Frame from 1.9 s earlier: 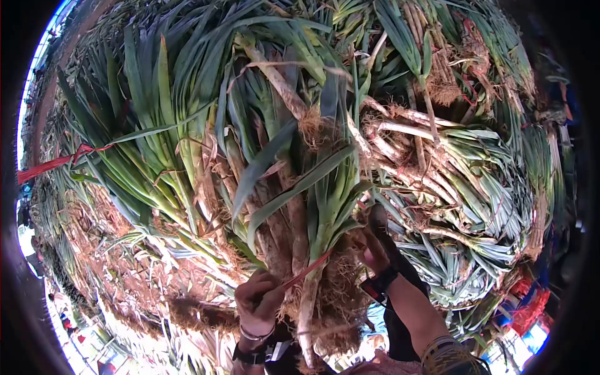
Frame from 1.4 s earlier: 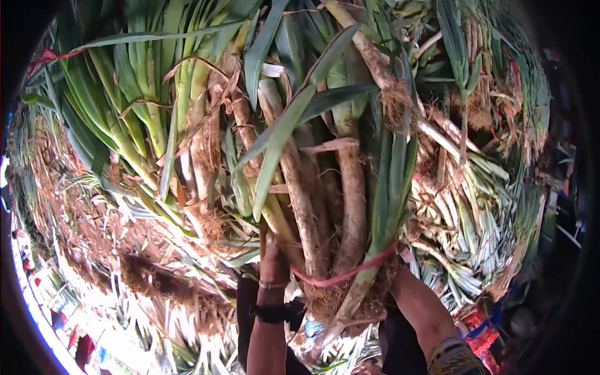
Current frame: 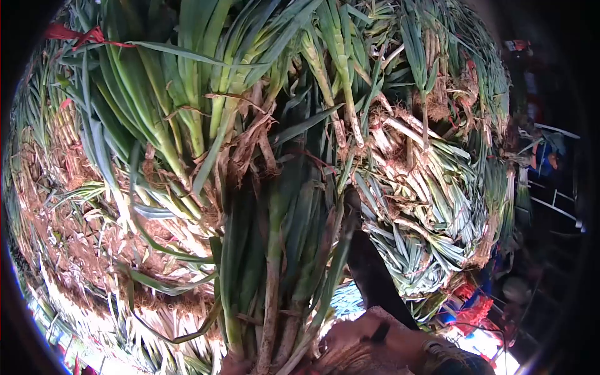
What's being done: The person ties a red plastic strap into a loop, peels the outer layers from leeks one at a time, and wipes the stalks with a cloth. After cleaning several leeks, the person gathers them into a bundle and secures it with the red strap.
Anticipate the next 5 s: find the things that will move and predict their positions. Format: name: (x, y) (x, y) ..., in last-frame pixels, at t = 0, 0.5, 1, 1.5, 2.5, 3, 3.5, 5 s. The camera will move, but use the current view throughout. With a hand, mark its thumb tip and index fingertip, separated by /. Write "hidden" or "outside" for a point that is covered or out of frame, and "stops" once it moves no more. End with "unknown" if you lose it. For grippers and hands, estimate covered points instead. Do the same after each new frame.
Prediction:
thick leek bundle tied with red strap: (277, 267) (259, 273) (283, 338) hidden (50, 139) stops
handful of loose leeks: (336, 84) (336, 84) (336, 84) (336, 84) (336, 84) (336, 84) (336, 84) (312, 94)
left hand: (257, 363)/(236, 346) outside/(230, 363) outside/(198, 364) unknown
right hand: (330, 333)/(323, 329) (309, 184)/(312, 178) (479, 254)/(466, 255) unknown

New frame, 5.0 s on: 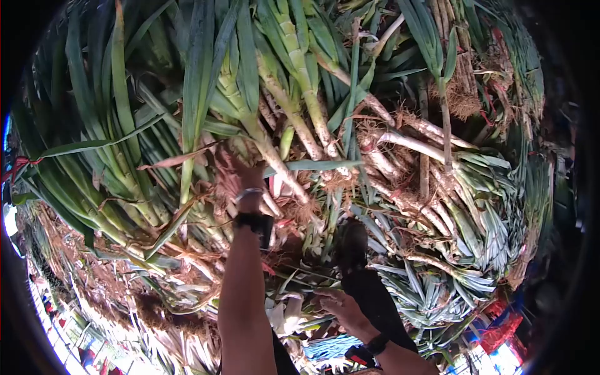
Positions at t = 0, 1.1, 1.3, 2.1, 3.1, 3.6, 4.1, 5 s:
handful of loose leeks: (267, 117) (287, 112) (281, 144) (229, 330) hidden (45, 200) stops
left hand: (264, 164)/(222, 146) (312, 120)/(273, 109) (305, 163)/(282, 151) (288, 373)/(257, 336) unknown
right hand: (321, 303)/(315, 295) (336, 277)/(331, 267) (349, 269)/(349, 256) (287, 354)/(286, 329) unknown

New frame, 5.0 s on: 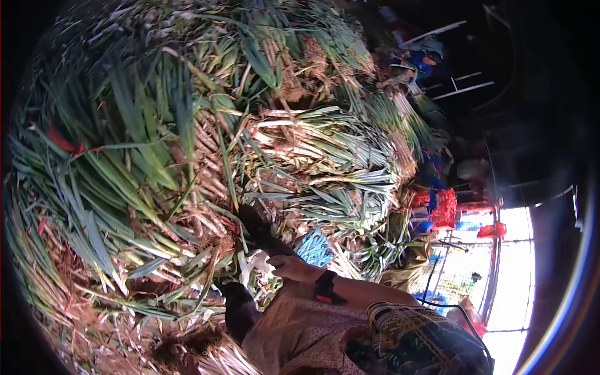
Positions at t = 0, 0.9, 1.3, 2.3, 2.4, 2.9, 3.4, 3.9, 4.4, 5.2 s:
large leek bundle tied with red strap: (319, 150) (319, 150) (319, 144) (304, 162) (300, 162) (216, 304) hidden hidden hidden hidden
left hand: (184, 353)/(178, 349) (288, 152)/(282, 147) (296, 139)/(282, 130) (320, 183)/(313, 176) (325, 175)/(318, 173) outside unknown
right hand: (273, 273)/(268, 261) (352, 164)/(354, 157) (355, 150)/(358, 151) (371, 163)/(368, 161) (372, 166)/(369, 164) (386, 103)/(378, 100) unknown

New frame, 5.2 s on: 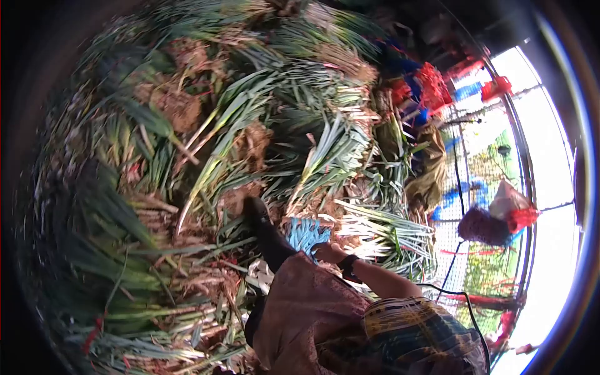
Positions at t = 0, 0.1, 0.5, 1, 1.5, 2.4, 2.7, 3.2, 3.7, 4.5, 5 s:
small bunch of long loose leeks: (220, 150) (220, 150) (220, 150) (220, 150) (220, 150) (239, 151) (265, 116) (239, 126) (247, 134) (225, 126) (199, 129)
left hand: (227, 344)/(226, 340) (223, 329)/(223, 326) (209, 239)/(208, 237) (180, 190)/(182, 192) (176, 181)/(178, 182) (225, 170)/(219, 170) (238, 119)/(231, 114) (219, 132)/(218, 140) (191, 148)/(181, 151) (231, 136)/(210, 138) (217, 159)/(192, 159)
right hand: (314, 256)/(311, 250) (316, 242)/(312, 236) (338, 194)/(334, 193) (332, 182)/(328, 182) (268, 133)/(266, 135) (256, 149)/(251, 153) (237, 150)/(236, 147) (224, 129)/(224, 130) (235, 130)/(235, 135) (229, 120)/(222, 127) (194, 124)/(186, 133)

